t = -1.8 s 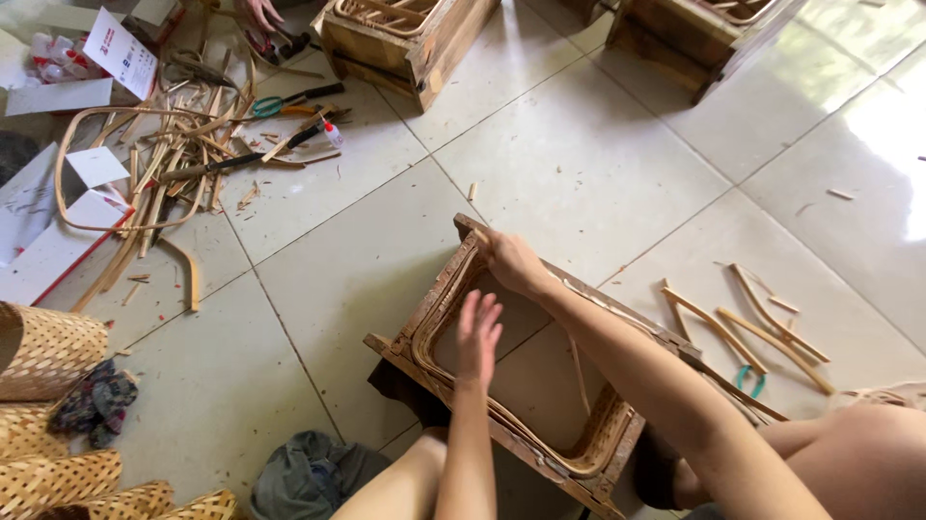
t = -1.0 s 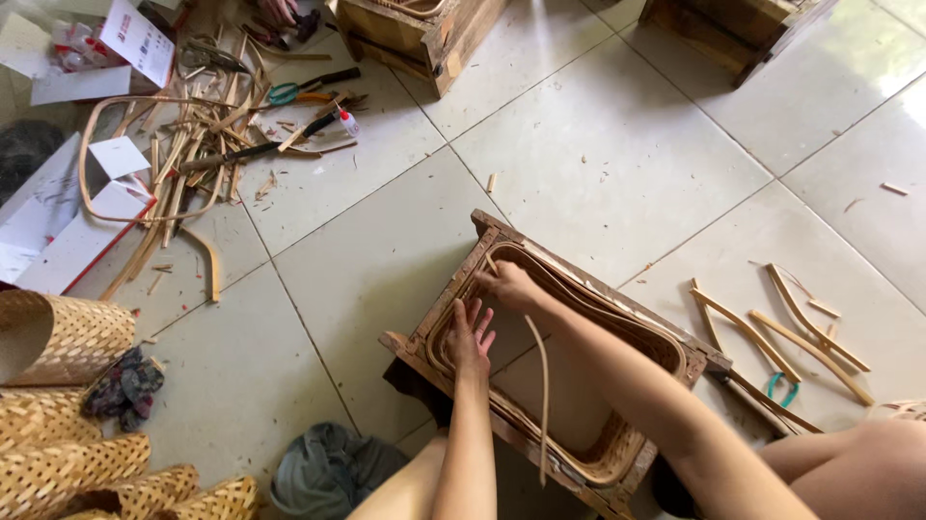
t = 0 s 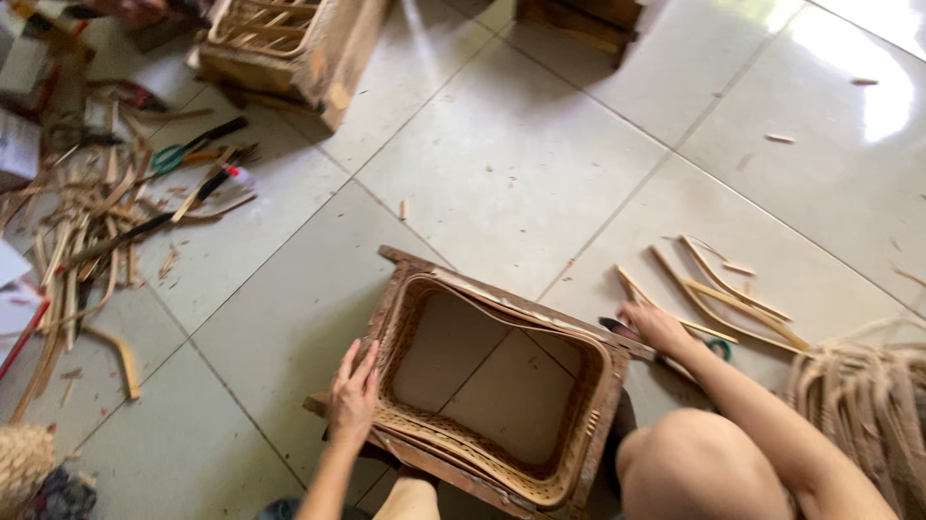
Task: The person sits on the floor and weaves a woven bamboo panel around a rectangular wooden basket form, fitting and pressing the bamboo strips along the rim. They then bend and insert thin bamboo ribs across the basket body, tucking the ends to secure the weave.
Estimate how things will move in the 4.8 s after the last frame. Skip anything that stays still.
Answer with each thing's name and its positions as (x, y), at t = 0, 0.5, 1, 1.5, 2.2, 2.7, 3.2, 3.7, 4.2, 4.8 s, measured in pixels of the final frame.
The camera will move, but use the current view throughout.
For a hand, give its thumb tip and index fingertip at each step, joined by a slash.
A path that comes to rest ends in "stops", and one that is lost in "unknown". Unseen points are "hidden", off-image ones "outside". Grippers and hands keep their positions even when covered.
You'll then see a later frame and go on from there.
wooden form with woven basket: (485, 387) (484, 376) (489, 361) (485, 363) (485, 369) (483, 384) stops
wide curved bamboo rib: (630, 311) (630, 311) (630, 311) (630, 311) (630, 311) (630, 311) (674, 344) (643, 292) (508, 347) (502, 337)
wooden-handled knife: (651, 351) (638, 269) (410, 262) (389, 255) (376, 258) (667, 320) (697, 396) stops
left hand: (376, 371)/(372, 340) (383, 352)/(382, 330) (386, 350)/(385, 331) (389, 358)/(382, 337) (394, 359)/(384, 354) (381, 360)/(375, 351) (481, 354)/(484, 334) (599, 360)/(590, 322) (545, 364)/(536, 345) (554, 361)/(543, 339)
right hand: (615, 319)/(613, 309) (617, 264)/(617, 261) (412, 302)/(396, 299) (394, 319)/(407, 299) (396, 319)/(406, 302) (615, 249)/(626, 252) (632, 310)/(642, 302) (604, 265)/(598, 256) (415, 299)/(427, 291) (418, 287)/(426, 272)

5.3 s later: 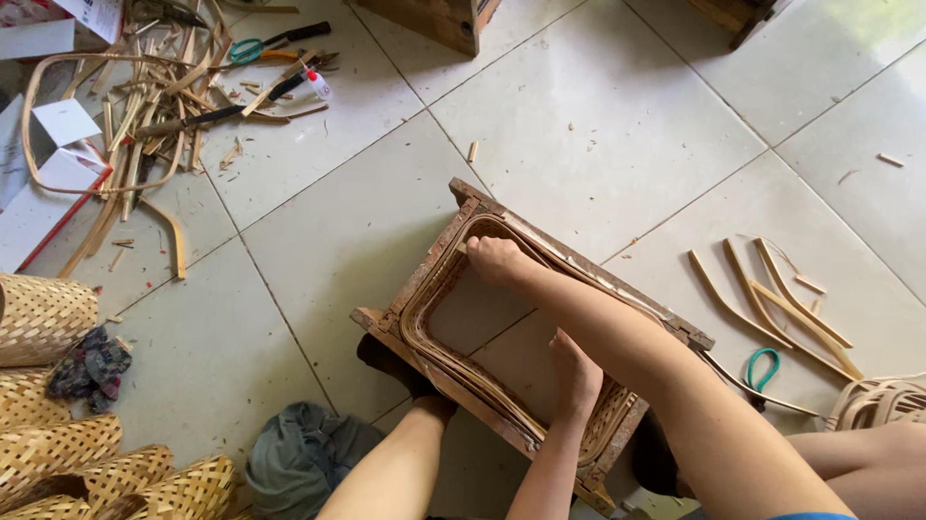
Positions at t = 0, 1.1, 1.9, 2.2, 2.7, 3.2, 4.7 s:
long curved bamboo rib: (767, 321) (762, 327) (555, 325) (569, 380) (528, 334) (532, 333) (531, 282)
wide curved bamboo rib: (543, 296) (561, 298) stops
left hand: (587, 329)/(582, 321) (588, 426)/(586, 402) (599, 390)/(590, 359) (590, 384)/(591, 375) (590, 371)/(582, 349) (571, 349)/(560, 333) (431, 389)/(449, 332)
right hand: (479, 257)/(481, 249) (765, 302)/(758, 295) (530, 302)/(524, 287) (449, 290)/(467, 278) (452, 274)/(467, 268) (459, 284)/(460, 271) (615, 460)/(612, 455)

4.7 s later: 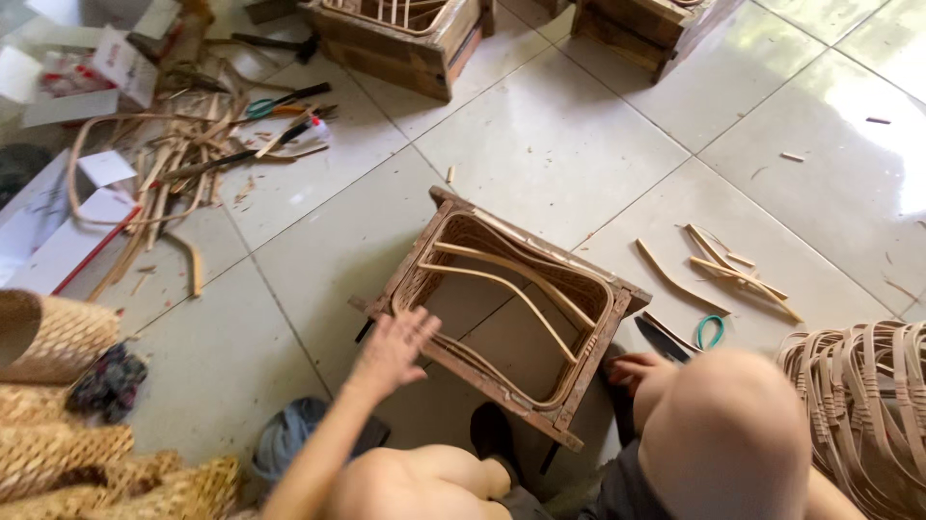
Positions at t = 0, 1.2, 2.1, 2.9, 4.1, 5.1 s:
wooden form with woven basket: (503, 315) (501, 300) (504, 296) (499, 288) (516, 293) (516, 296)
hammer: (693, 473) (693, 473) (713, 468) (683, 341) (662, 267) (623, 222)
left hand: (421, 374)/(434, 318) (520, 387)/(506, 353) (529, 380)/(525, 344) (534, 377)/(528, 343) (526, 249)/(504, 217) (529, 248)/(498, 233)
right hand: (592, 432)/(591, 432) (679, 386)/(688, 372) (690, 446)/(714, 442) (643, 338)/(625, 306) (643, 277)/(650, 256) (609, 233)/(603, 209)

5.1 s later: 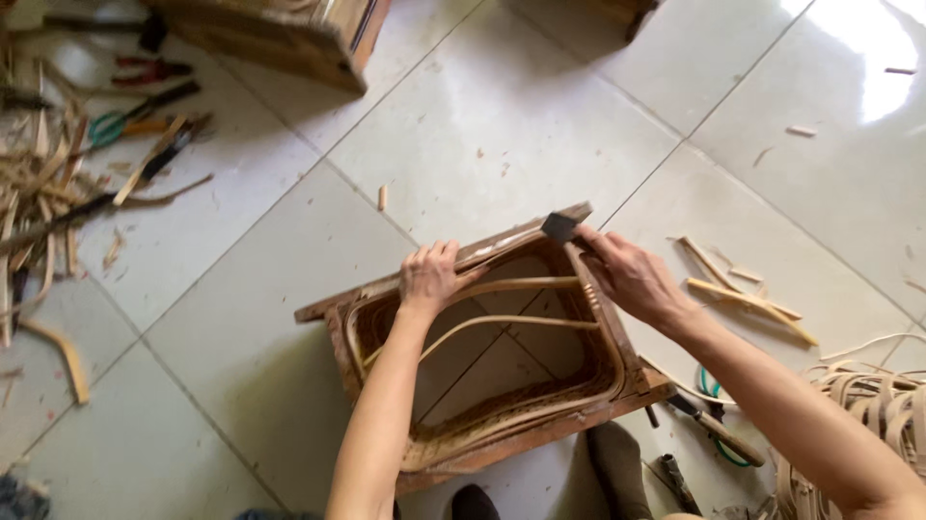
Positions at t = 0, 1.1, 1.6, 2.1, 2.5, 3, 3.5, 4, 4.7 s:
wooden form with woven basket: (480, 351) (495, 337) (491, 335) (479, 347) (464, 356) (482, 379) (485, 381) (479, 378) (471, 376)
hammer: (608, 260) (393, 298) (420, 274) (748, 422) outside (719, 501) stops
thin short bamboo rib: (687, 390) (687, 390) (687, 390) (687, 390) (687, 390) (702, 396) (664, 315) (571, 371) (567, 368)
left hand: (490, 274)/(450, 256) (474, 244)/(457, 252) (472, 255)/(461, 243) (541, 426)/(522, 380) (530, 449)/(524, 409) (548, 482)/(539, 443) (554, 483)/(545, 443) (550, 486)/(543, 441) (498, 387)/(494, 370)
right hand: (587, 261)/(577, 229) (385, 302)/(351, 297) (406, 286)/(365, 269) (721, 412)/(743, 403) (705, 502)/(728, 478) (640, 353)/(645, 345) (645, 267)/(629, 265) (546, 285)/(540, 291) (531, 286)/(530, 295)

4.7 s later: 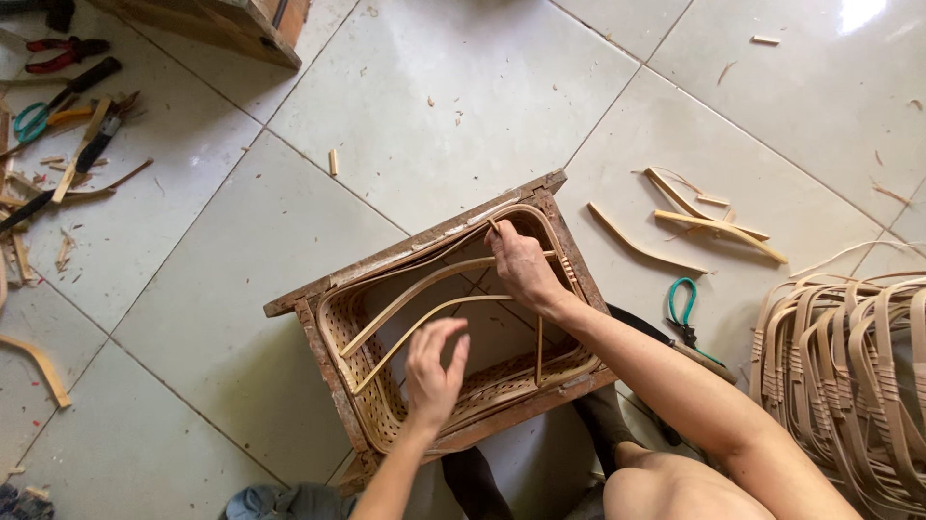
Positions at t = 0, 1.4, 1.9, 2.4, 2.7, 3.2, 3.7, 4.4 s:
wooden form with woven basket: (441, 329) (444, 325) (441, 320) (457, 325) (457, 325) (447, 314) (389, 295) (447, 353)
wide curved bamboo rib: (430, 277) (430, 277) (430, 277) (430, 277) (430, 277) (422, 299) (340, 262) outside
thin short bamboo rib: (538, 311) (533, 309) (482, 290) (650, 268) (655, 321) (518, 355) stops
left hand: (469, 337)/(464, 321) (453, 243)/(447, 239) (443, 242)/(439, 230) (433, 332)/(426, 310) (515, 423)/(503, 377) (503, 404)/(519, 366) (493, 401)/(489, 347) (540, 398)/(524, 331)
right hand: (493, 232)/(494, 242) (496, 244)/(496, 245) (489, 257)/(494, 253) (603, 205)/(609, 207) (616, 238)/(624, 223) (522, 288)/(529, 287) (451, 247)/(448, 238) (274, 307)/(304, 289)

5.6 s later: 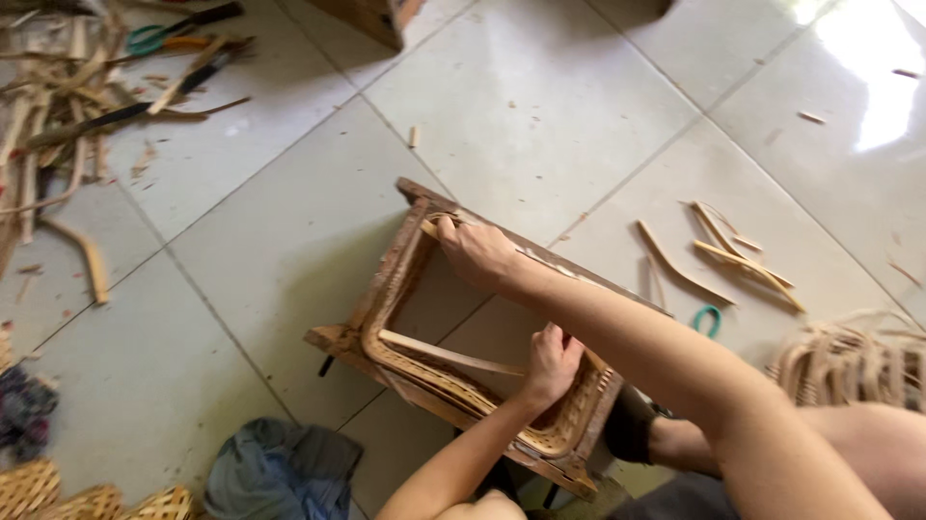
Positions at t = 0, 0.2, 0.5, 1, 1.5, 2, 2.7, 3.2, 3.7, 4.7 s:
long curved bamboo rib: (460, 358) (460, 358) (460, 358) (460, 358) (472, 364) (479, 332) (440, 311) (470, 336) (451, 346) (463, 337)
wide curved bamboo rib: (506, 274) (495, 291) (494, 299) (514, 280) stops
left hand: (580, 329)/(574, 325) (569, 331)/(563, 337) (565, 339)/(561, 345) (557, 335)/(554, 325) (414, 394)/(419, 380) (414, 387)/(419, 375) (556, 401)/(555, 398) (567, 402)/(566, 387) (549, 387)/(551, 380) (550, 374)/(548, 380)
right hand: (451, 243)/(456, 236) (438, 257)/(444, 250) (433, 268)/(438, 262) (457, 290)/(442, 279) (487, 378)/(493, 371) (488, 341)/(490, 336) (422, 329)/(432, 315) (403, 294)/(422, 289) (408, 302)/(414, 293) (417, 300)/(425, 294)

